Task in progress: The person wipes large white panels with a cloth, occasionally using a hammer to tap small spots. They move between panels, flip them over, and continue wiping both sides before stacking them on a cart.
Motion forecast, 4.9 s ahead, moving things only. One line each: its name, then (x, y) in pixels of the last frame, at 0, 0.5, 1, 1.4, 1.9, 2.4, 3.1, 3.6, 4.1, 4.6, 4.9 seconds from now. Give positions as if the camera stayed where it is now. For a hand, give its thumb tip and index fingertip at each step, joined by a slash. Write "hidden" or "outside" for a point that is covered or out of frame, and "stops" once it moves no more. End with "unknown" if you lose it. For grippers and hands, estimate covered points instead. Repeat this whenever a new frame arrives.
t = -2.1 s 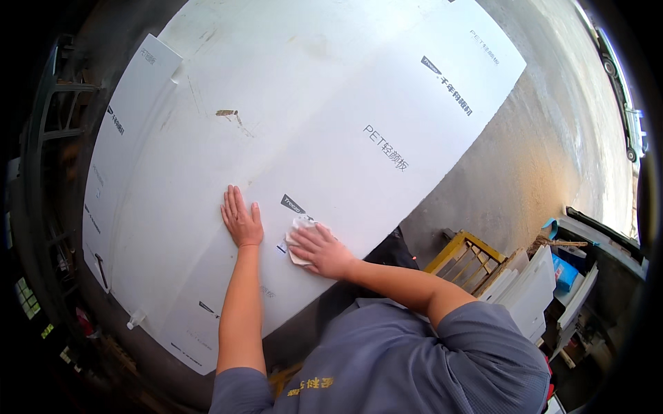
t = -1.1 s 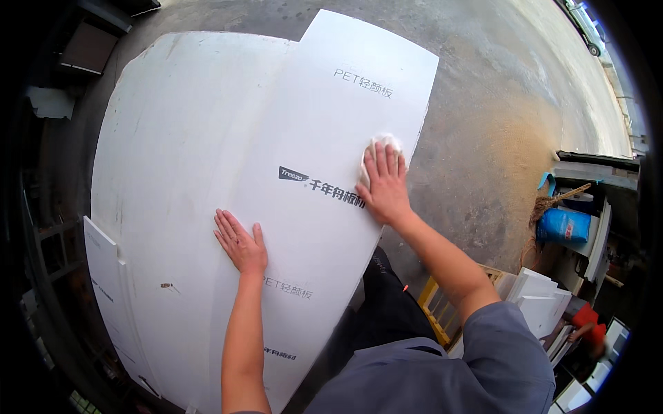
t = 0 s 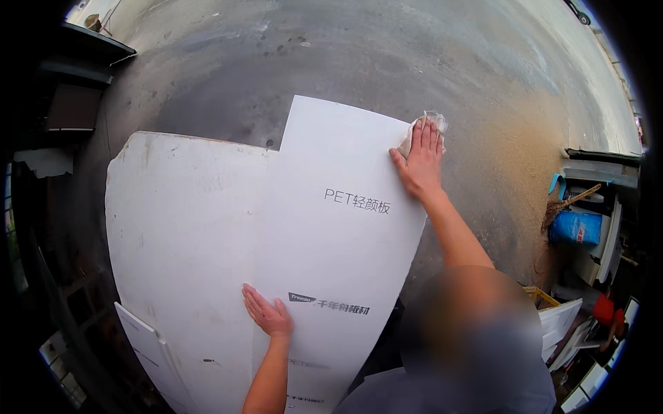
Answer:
white wiping cloth: (426, 132) (419, 118) (278, 166) (311, 240) (394, 203) (427, 187) (260, 368) (333, 346) (356, 288) (266, 367) outside
left hand: (277, 301)/(248, 287) (283, 302)/(253, 289) (282, 303)/(254, 288) (278, 306)/(252, 290) (276, 301)/(253, 285) (275, 294)/(250, 282) (282, 405)/(271, 409) (285, 410)/(274, 413) (285, 408)/(274, 412) outside outside
right hand: (379, 154)/(403, 123) (379, 131)/(402, 102) (286, 188)/(277, 155) (323, 259)/(304, 237) (382, 262)/(373, 234) (414, 222)/(415, 189) (276, 381)/(257, 369) (338, 363)/(332, 347) (340, 298)/(344, 274) (268, 369)/(255, 360) outside

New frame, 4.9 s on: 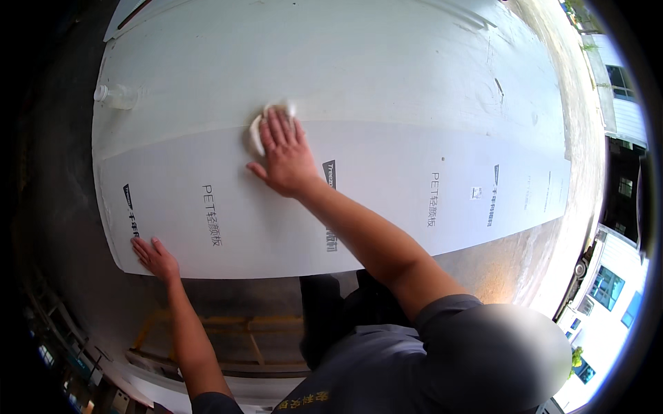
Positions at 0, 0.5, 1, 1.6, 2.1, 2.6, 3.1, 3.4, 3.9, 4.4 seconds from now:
white wiping cloth: (271, 125) (442, 221) (306, 249) (513, 204) (388, 108) (323, 114) (366, 104) (114, 77) (110, 44) (118, 65)
left hand: (155, 239)/(136, 237) (152, 244)/(133, 242) (227, 162)/(200, 141) (223, 161)/(203, 138) (304, 156)/(288, 120) (136, 246)/(119, 230) (134, 243)/(117, 227) (136, 230)/(117, 218) unknown
right hand: (262, 161)/(278, 119) (421, 233)/(446, 209) (311, 276)/(312, 242) (506, 198)/(515, 198) (361, 125)/(385, 99) (261, 123)/(291, 93) (352, 106)/(364, 95) (122, 99)/(112, 83) (111, 51)/(113, 46) (122, 70)/(119, 63)

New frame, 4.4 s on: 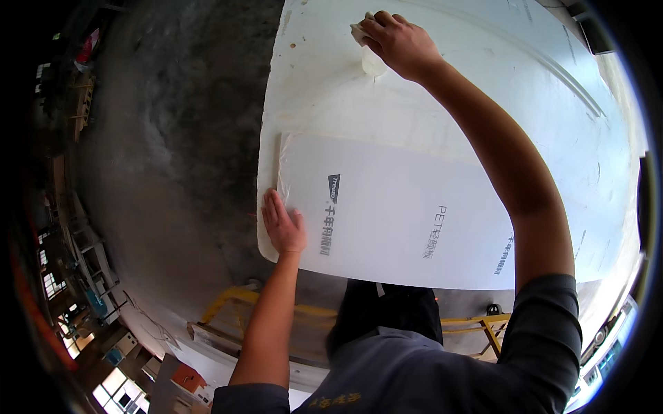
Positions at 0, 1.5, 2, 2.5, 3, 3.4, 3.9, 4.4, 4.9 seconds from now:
white wiping cloth: (365, 30) (489, 160) (505, 174) (364, 138) (336, 130) (319, 133) (303, 255) (483, 276) (391, 228)
right hand: (370, 39)/(367, 28) (458, 168)/(483, 149) (495, 181)/(518, 167) (333, 155)/(351, 123) (316, 165)/(325, 129) (291, 174)/(297, 141) (291, 284)/(294, 256) (464, 274)/(487, 270) (389, 253)/(409, 230)

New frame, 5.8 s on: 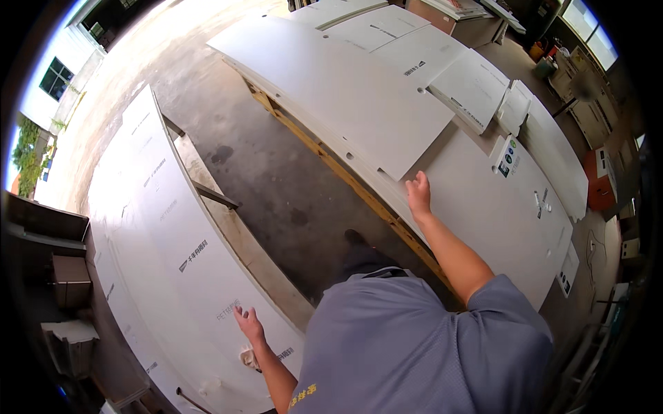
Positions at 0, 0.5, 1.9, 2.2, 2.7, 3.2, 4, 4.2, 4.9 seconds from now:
plain white panel with hinge holes: (337, 93) (331, 102) (309, 104) (266, 142) (231, 199) (164, 205) (155, 200) (158, 195) (173, 226)
left hand: (252, 309)/(235, 307) (336, 181)/(331, 178) (319, 225)/(328, 224) (288, 257)/(289, 252) (239, 364)/(243, 357) (268, 362)/(271, 364) (254, 308)/(255, 330) (259, 280)/(249, 300) (368, 299)/(367, 300)
right hand: (407, 180)/(413, 172) (390, 179)/(386, 184) (412, 164)/(416, 161) (356, 227)/(358, 227) (290, 153)/(285, 160) (208, 167)/(211, 174) (193, 172)/(191, 158) (208, 204)/(196, 193) (289, 305)/(267, 309)

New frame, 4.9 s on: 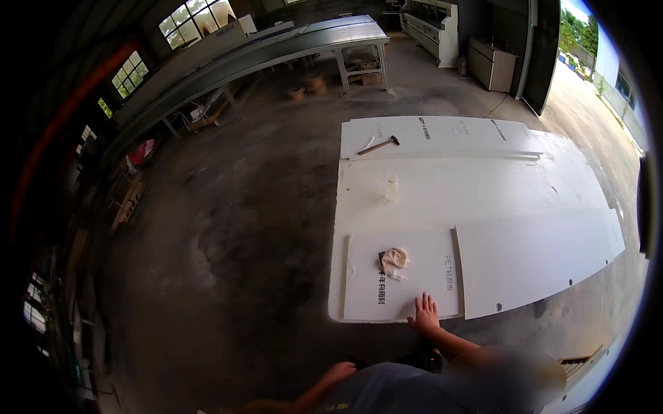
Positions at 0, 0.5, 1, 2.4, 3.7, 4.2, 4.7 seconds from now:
hammer: (378, 146) (378, 146) (378, 146) (385, 156) (368, 177) stops
small clear plastic bottle: (392, 189) (392, 189) (392, 189) (392, 189) (393, 198) (384, 212) (354, 210)
shorter white printed panel: (451, 135) (451, 135) (451, 135) (444, 148) (440, 141) (462, 169) (481, 193)
left hand: (355, 369)/(355, 365) (261, 357)/(261, 356) (255, 261)/(258, 260) (354, 151)/(352, 152) (359, 142)/(360, 140) (406, 157)/(401, 159) (422, 191)/(418, 187)
right hand: (410, 319)/(421, 297) (383, 330)/(405, 310) (348, 297)/(361, 301) (374, 178)/(372, 189) (393, 211)/(404, 218) (380, 222)/(391, 231) (350, 221)/(359, 229)

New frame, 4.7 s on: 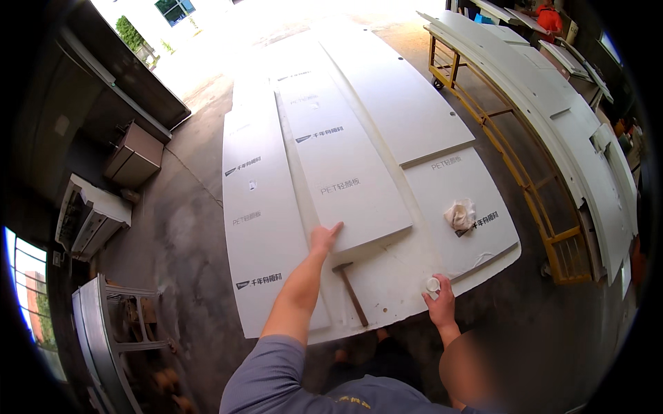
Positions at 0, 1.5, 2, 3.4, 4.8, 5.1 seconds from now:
long white printed panel with hinge holes: (261, 207) (181, 338) outside (633, 191) (516, 34) (513, 37)
left hand: (342, 224)/(328, 234) (270, 378)/(271, 375) (326, 329)/(352, 328) (542, 169)/(541, 169) (484, 65)/(470, 57) (484, 66)/(470, 62)
right hand: (424, 294)/(435, 276) (285, 381)/(286, 365) unknown

